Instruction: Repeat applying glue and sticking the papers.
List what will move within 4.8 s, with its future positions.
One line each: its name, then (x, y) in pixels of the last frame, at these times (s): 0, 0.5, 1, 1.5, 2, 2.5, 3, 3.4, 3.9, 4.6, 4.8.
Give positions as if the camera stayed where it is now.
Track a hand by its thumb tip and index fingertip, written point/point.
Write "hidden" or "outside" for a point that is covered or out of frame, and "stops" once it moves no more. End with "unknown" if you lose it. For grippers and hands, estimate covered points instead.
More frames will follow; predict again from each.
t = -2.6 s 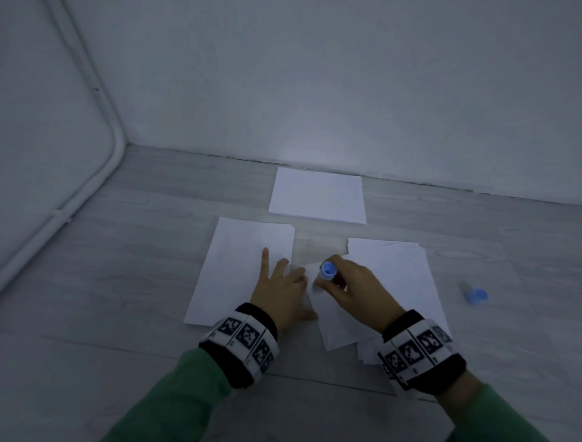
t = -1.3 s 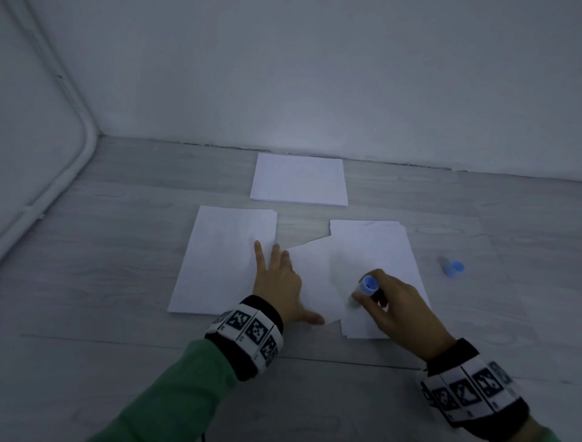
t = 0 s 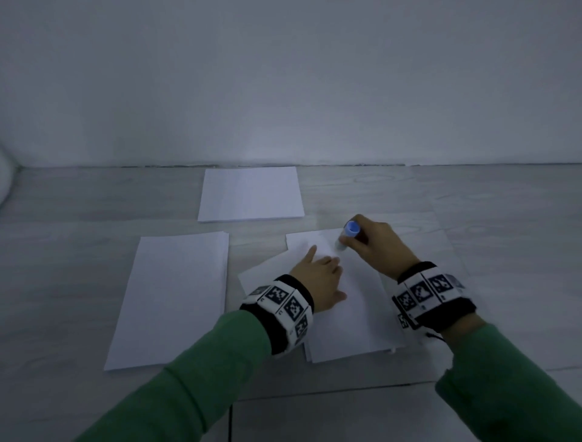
glue stick with blue base: (349, 232) (386, 264) (430, 279) (430, 287) stops
white paper sheet: (338, 273) (339, 274) (336, 282) (291, 327) (291, 327) (291, 327) (291, 327) (291, 327) (291, 327) hidden hidden
white paper sheet: (173, 293) (173, 293) (173, 293) (173, 293) (173, 293) (171, 297) (228, 259) (299, 266) (307, 287) stops
left hand: (345, 291)/(339, 264) (348, 293)/(339, 262) (336, 285)/(331, 260) (246, 315)/(248, 279) (198, 358)/(208, 319) (193, 332)/(178, 333) (145, 238)/(150, 240) (248, 274)/(247, 273) (259, 303)/(252, 312) (261, 306)/(253, 318) (262, 306)/(253, 317)
right hand: (342, 236)/(351, 235) (378, 269)/(387, 268) (414, 292)/(427, 279) (425, 286)/(467, 268) (237, 356)/(224, 341) (237, 353)/(228, 339) (276, 270)/(308, 222) (354, 257)/(349, 259) (365, 261)/(366, 262) stops

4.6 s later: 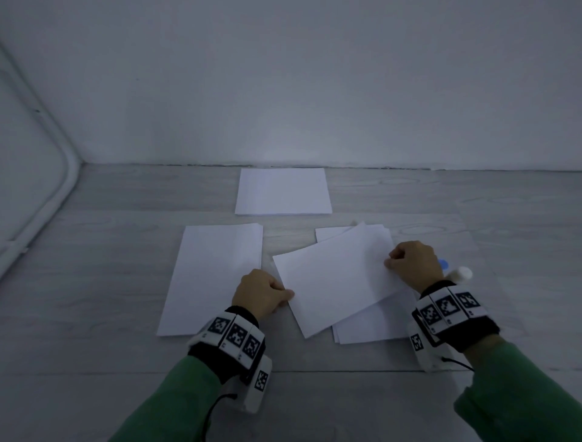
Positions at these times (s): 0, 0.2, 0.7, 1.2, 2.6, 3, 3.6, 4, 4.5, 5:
white paper sheet: (338, 278) (339, 278) (334, 278) (336, 281) (287, 174) (284, 193) stops
white paper sheet: (375, 323) (375, 323) (375, 323) (375, 323) (375, 323) (375, 323) (375, 323) (375, 323) (373, 278) (378, 278)
left hand: (292, 292)/(285, 302) (293, 292)/(284, 302) (324, 295)/(308, 255) (326, 322)/(312, 259) (243, 170)/(242, 174) (247, 190)/(239, 191) (300, 243)/(295, 223) (336, 292)/(337, 295) (342, 284)/(335, 271) (342, 279)/(344, 289)
right hand: (390, 259)/(391, 261) (390, 260)/(390, 261) (340, 282)/(335, 238) (344, 298)/(354, 238) (331, 175)/(330, 167) (322, 186)/(322, 178) (340, 235)/(342, 223) (364, 304)/(362, 273) stops

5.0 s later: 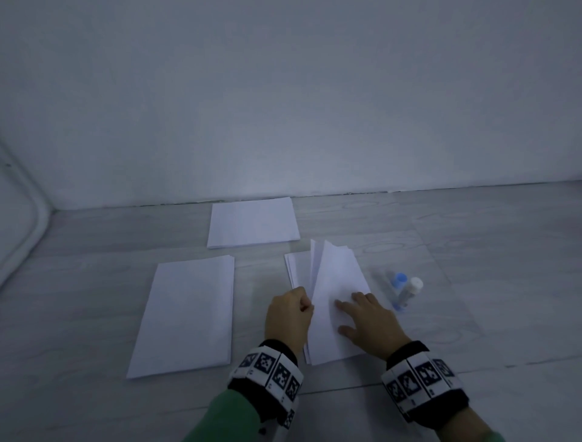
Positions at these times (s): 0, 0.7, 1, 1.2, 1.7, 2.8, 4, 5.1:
glue stick with blue base: (408, 292) (408, 292) (409, 285) (364, 268) (242, 282) (308, 250) (282, 337) (381, 254)
white paper sheet: (340, 296) (305, 304) (303, 312) (301, 310) (281, 328) (293, 309) (304, 304) (299, 300)
left hand: (309, 301)/(311, 310) (276, 283)/(274, 281) (270, 273)/(270, 253) (257, 325)/(262, 303) (251, 352)/(253, 318) (253, 352)/(248, 308) (275, 361)/(249, 304) (273, 345)/(254, 292)
right hand: (336, 322)/(333, 293) (396, 298)/(432, 274) (400, 294)/(409, 297) (358, 273)/(360, 258) (238, 287)/(248, 283) (303, 253)/(310, 254) (275, 348)/(280, 339) (375, 258)/(381, 257)

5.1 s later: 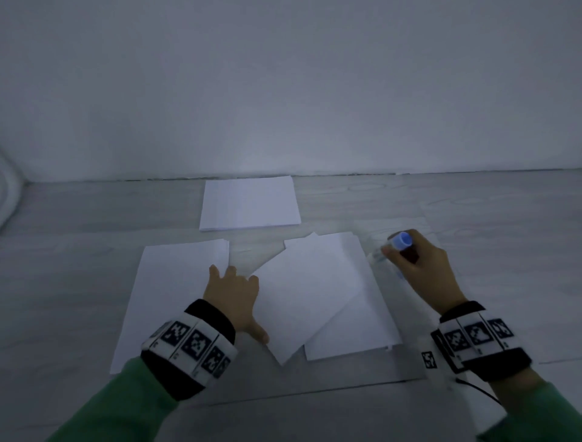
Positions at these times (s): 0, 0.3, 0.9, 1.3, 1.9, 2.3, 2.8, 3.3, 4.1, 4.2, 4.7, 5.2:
glue stick with blue base: (393, 246) (350, 223) (336, 236) (364, 257) (416, 269) (410, 282) stops
white paper sheet: (300, 293) (321, 284) (316, 291) (318, 294) (319, 295) (307, 302) (294, 298) (289, 288) (280, 300) stops
white paper sheet: (171, 287) (171, 287) (171, 287) (171, 287) (171, 287) (171, 287) (171, 287) (180, 293) (180, 279) (197, 260) (285, 277) (299, 281)
left hand: (271, 341)/(251, 281) (323, 287)/(315, 256) (332, 298)/(330, 269) (334, 297)/(331, 268) (334, 296)/(335, 275) (313, 290)/(318, 265) (221, 331)/(225, 296) (200, 357)/(212, 321) (176, 264)/(185, 265) (170, 234)/(175, 237) (229, 273)/(226, 278) (242, 283)/(237, 295)
right hand: (385, 249)/(392, 249) (343, 226)/(348, 223) (329, 242)/(336, 238) (356, 264)/(364, 261) (405, 278)/(416, 264) (398, 290)/(415, 281) (339, 297)/(339, 283) (277, 315)/(265, 293) (264, 299)/(272, 253) (263, 282)/(285, 236) (340, 271)/(334, 266) (352, 260)/(352, 264)

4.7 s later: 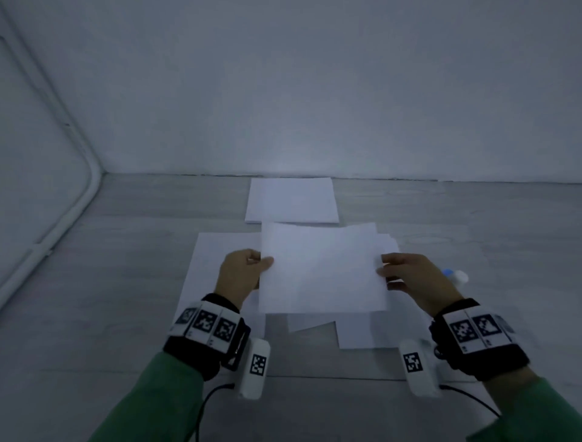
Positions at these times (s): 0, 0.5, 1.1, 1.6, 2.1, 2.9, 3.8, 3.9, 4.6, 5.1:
white paper sheet: (323, 269) (335, 275) (333, 282) (333, 282) (328, 281) (335, 284) (322, 192) (311, 174) (292, 202) (290, 200)
left hand: (273, 259)/(271, 263) (282, 271)/(277, 281) (284, 278)/(275, 287) (286, 283)/(274, 295) (321, 297)/(313, 246) (312, 327)/(311, 261) (286, 195)/(255, 180) (268, 176)/(263, 176) (258, 203)/(246, 200) (302, 245)/(301, 229)
right hand: (377, 269)/(371, 263) (389, 260)/(388, 264) (387, 264)/(387, 267) (385, 267)/(384, 269) (333, 295)/(325, 247) (356, 260)/(372, 237) (370, 177)/(371, 179) (355, 168)/(356, 167) (329, 198)/(328, 193) (344, 250)/(348, 234)

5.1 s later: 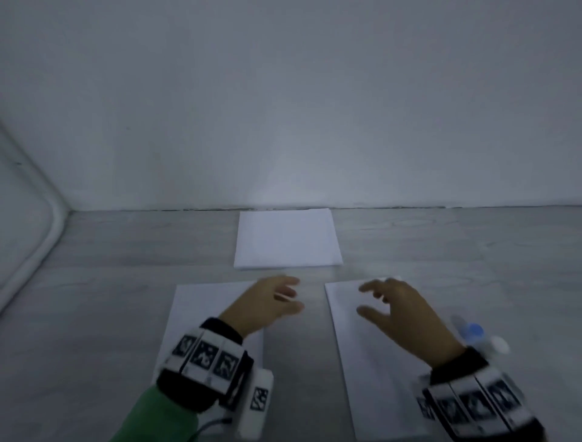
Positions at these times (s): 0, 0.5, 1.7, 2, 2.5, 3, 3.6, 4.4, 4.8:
glue stick with blue base: (491, 347) (491, 347) (481, 347) (455, 323) (297, 318) (295, 349) (334, 396) (408, 364) (383, 310)
white paper sheet: (377, 355) (377, 355) (360, 357) (355, 362) (332, 376) (329, 392) (335, 348) (356, 353) (352, 355)
left hand: (304, 303)/(300, 279) (343, 379)/(340, 333) (304, 361)/(303, 357) (277, 356)/(264, 335) (303, 398)/(276, 322) (306, 399)/(279, 322) (305, 401)/(278, 323) (313, 415)/(276, 323) (313, 414)/(276, 322)
right hand: (354, 308)/(356, 285) (357, 415)/(368, 342) (462, 353)/(484, 340) (444, 335)/(455, 334) (284, 323)/(302, 323) (284, 354)/(301, 352) (323, 399)/(337, 393) (394, 371)/(408, 371) (370, 314)/(383, 320)

